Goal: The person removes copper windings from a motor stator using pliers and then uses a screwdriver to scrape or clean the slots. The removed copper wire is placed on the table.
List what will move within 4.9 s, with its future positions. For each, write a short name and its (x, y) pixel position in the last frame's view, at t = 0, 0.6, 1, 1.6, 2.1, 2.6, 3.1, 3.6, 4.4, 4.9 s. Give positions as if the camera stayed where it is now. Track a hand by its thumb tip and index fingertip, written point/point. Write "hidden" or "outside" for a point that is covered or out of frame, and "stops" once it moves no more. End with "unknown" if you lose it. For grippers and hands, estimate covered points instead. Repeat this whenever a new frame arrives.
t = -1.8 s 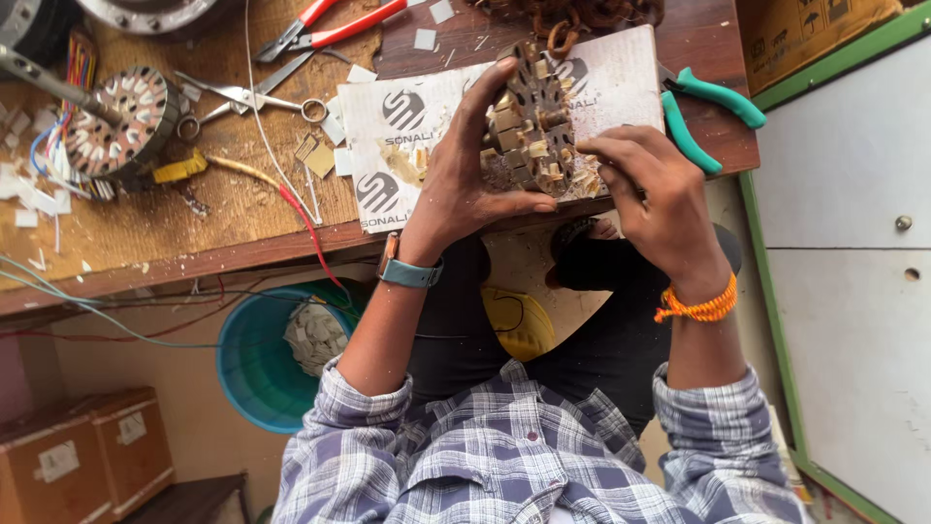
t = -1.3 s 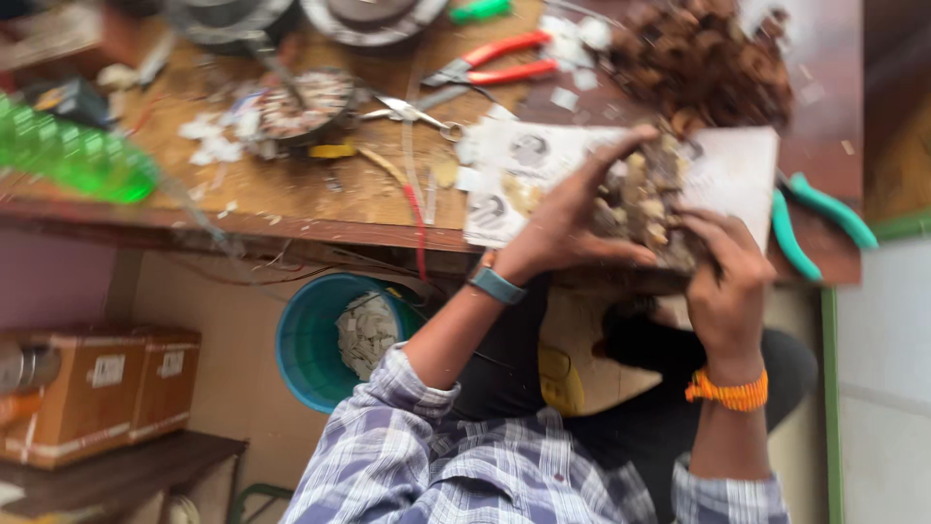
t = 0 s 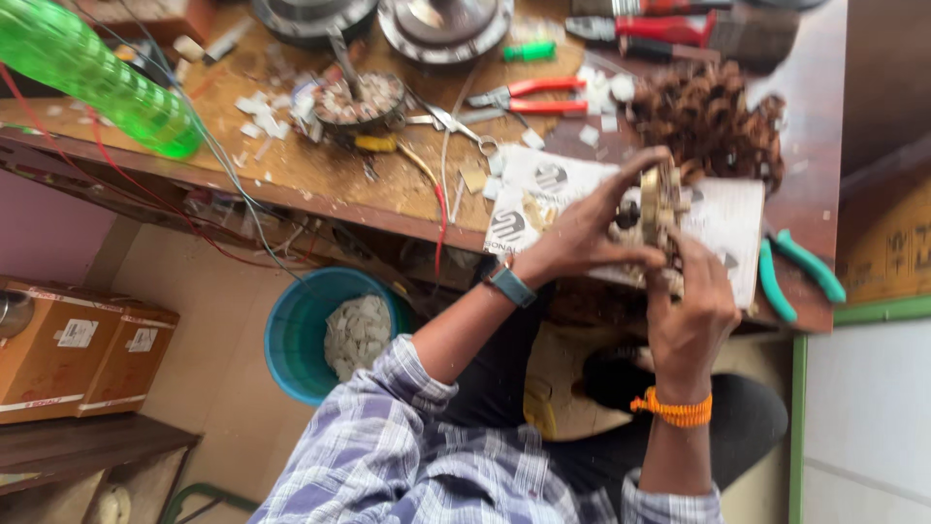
bare metal stator with shaft: (655, 215) (671, 206) (674, 199) (625, 193) (579, 199) (602, 202) (623, 199) (625, 200) (629, 200) (619, 209)
left hand: (659, 269)/(658, 149) (637, 222)/(653, 185) (668, 242)/(658, 163) (623, 238)/(597, 166) (547, 207)/(535, 166) (576, 214)/(568, 166) (587, 200)/(581, 166) (578, 180)/(583, 165) (613, 174)/(608, 148) (600, 186)/(589, 157)
right hand: (648, 250)/(675, 226) (710, 202)/(724, 169) (711, 187)/(728, 151) (637, 191)/(656, 184) (697, 284)/(689, 280) (624, 221)/(640, 198) (627, 230)/(647, 218) (639, 231)/(657, 213) (619, 235)/(635, 222) (619, 236)/(637, 220)

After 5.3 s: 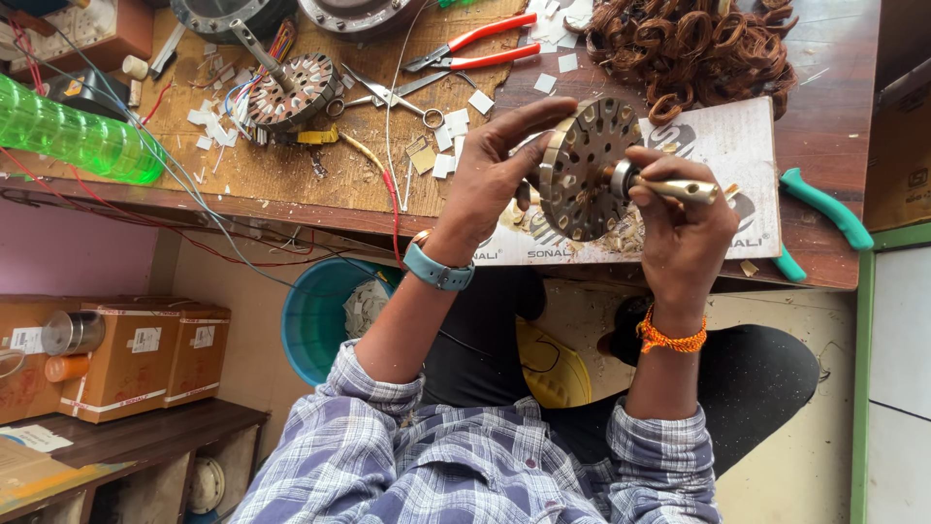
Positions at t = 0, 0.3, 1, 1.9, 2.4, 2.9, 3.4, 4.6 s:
bare metal stator with shaft: (591, 169) (592, 167) (598, 161) (596, 163) (602, 159) (578, 132) (572, 145) (572, 139)
left hand: (553, 141)/(565, 105) (555, 142)/(562, 115) (540, 134)/(553, 113) (521, 131)/(535, 109) (567, 169)/(561, 128) (587, 159)/(567, 96) (546, 150)/(551, 124) (541, 183)/(531, 135)
right hand: (633, 190)/(647, 171) (627, 192)/(644, 175) (618, 196)/(640, 182) (616, 197)/(638, 184) (613, 197)/(635, 186) (610, 184)/(631, 148) (605, 189)/(632, 151) (602, 188)/(627, 156)

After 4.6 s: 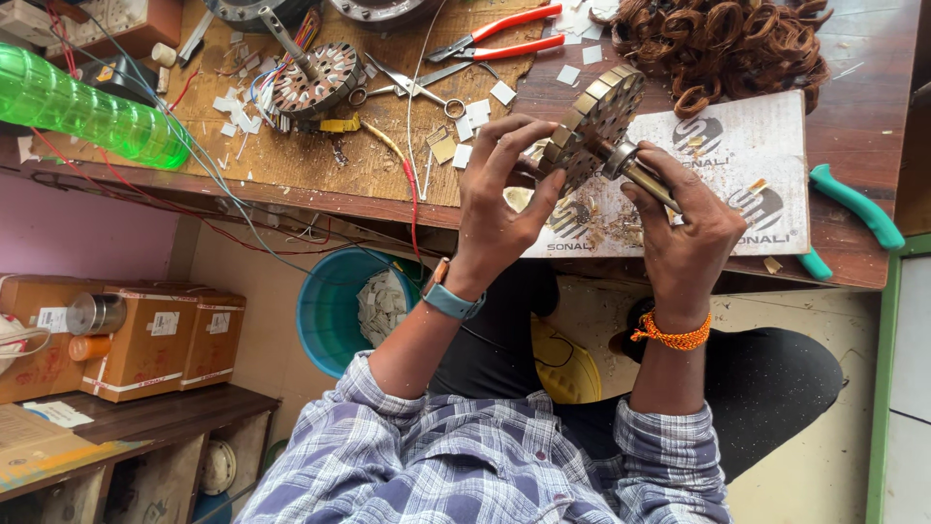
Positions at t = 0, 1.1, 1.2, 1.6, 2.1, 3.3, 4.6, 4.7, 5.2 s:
bare metal stator with shaft: (594, 130) (625, 125) (629, 126) (640, 122) (640, 122) (636, 130) (623, 116) (621, 117) (630, 124)
green-handled screwdriver: outside outside outside hidden hidden (894, 183) (681, 179) (677, 186) (720, 205)
left hand: (560, 174)/(552, 125) (629, 113)/(626, 55) (610, 94)/(603, 45) (521, 51)/(513, 29) unknown
right hand: (621, 181)/(648, 149) (650, 162)/(682, 150) (651, 163)/(683, 153) (703, 162)/(712, 157) (704, 298)/(694, 282) (872, 191)/(893, 161) (632, 168)/(674, 135) (631, 176)/(669, 156) (672, 197)/(723, 182)

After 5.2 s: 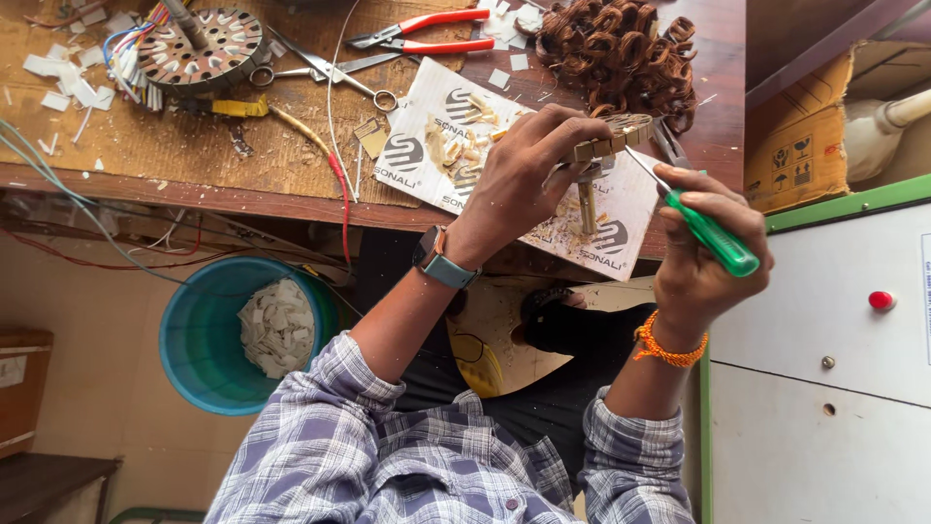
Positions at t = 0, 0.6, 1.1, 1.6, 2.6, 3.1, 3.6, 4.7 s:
bare metal stator with shaft: (596, 143) (600, 142) (597, 144) (590, 145) (599, 151) (598, 150) (580, 148) (552, 167)
green-handled screwdriver: (695, 218) (668, 225) (721, 215) (724, 150) (697, 236) (724, 239) (736, 236) (647, 245)
left hand: (583, 167)/(606, 127) (582, 168)/(603, 129) (589, 171)/(612, 97) (589, 171)/(628, 116) (577, 173)/(621, 134) (573, 177)/(618, 130) (574, 169)/(605, 119) (538, 187)/(576, 139)
right hand: (663, 211)/(698, 198) (644, 212)/(669, 204) (696, 208)/(725, 195) (699, 141)/(712, 133) (679, 234)/(698, 217) (703, 236)/(725, 220) (717, 231)/(742, 218) (618, 238)/(643, 224)

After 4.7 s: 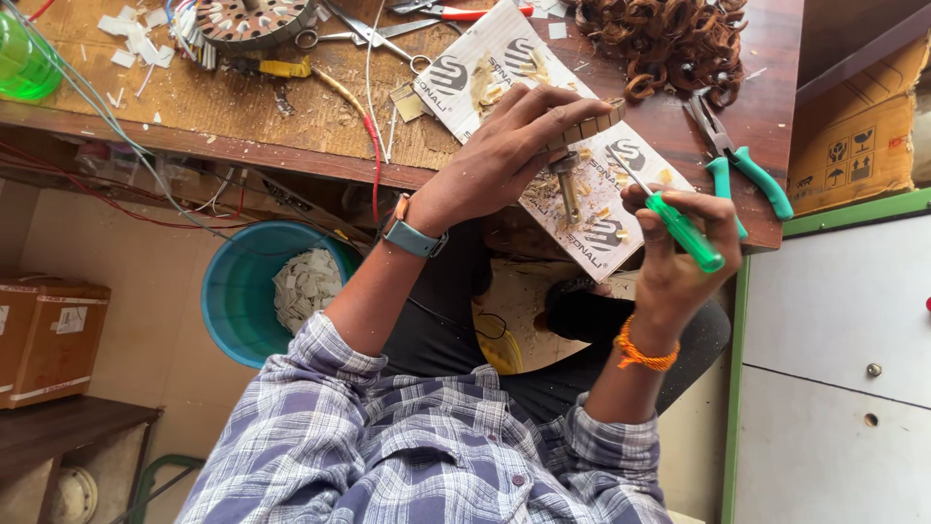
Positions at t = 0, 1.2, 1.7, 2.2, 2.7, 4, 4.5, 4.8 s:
green-handled screwdriver: (669, 218) (654, 223) (625, 224) (671, 246) (711, 212) (624, 239) (633, 230) (671, 242)
left hand: (558, 153)/(600, 99) (562, 163)/(594, 104) (555, 160)/(582, 111) (568, 161)/(585, 86) (563, 158)/(590, 118) (559, 167)/(572, 128) (564, 167)/(577, 121) (562, 171)/(585, 125)
right hand: (637, 208)/(668, 196) (626, 209)/(644, 190) (598, 208)/(614, 190) (639, 229)/(660, 212) (688, 208)/(713, 183) (605, 218)/(611, 206) (613, 222)/(627, 206) (648, 235)/(669, 214)

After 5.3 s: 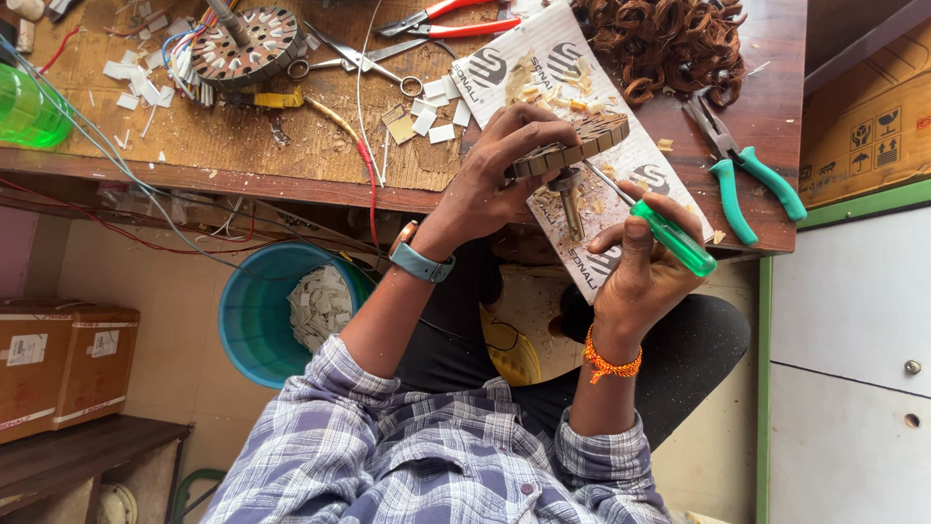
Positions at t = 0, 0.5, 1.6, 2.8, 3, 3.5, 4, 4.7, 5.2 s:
bare metal stator with shaft: (570, 147) (571, 146) (575, 142) (579, 143) (582, 144) (577, 131) stops
green-handled screwdriver: (652, 221) (655, 228) (683, 254) (653, 247) (684, 250) (698, 230) (666, 168) (661, 140) (666, 171)
left hand: (554, 178)/(571, 136) (556, 176)/(570, 130) (567, 177)/(583, 116) (575, 172)/(589, 110) (577, 154)/(601, 119) (563, 154)/(581, 113) (561, 153)/(588, 104) (563, 149)/(599, 100) (559, 152)/(597, 110)
right hand: (634, 215)/(648, 193) (640, 221)/(657, 201) (652, 252)/(680, 226) (626, 236)/(645, 223) (659, 236)/(680, 222) (670, 225)/(697, 207) (626, 158)/(652, 149) (615, 145)/(634, 107) (625, 171)/(640, 135)

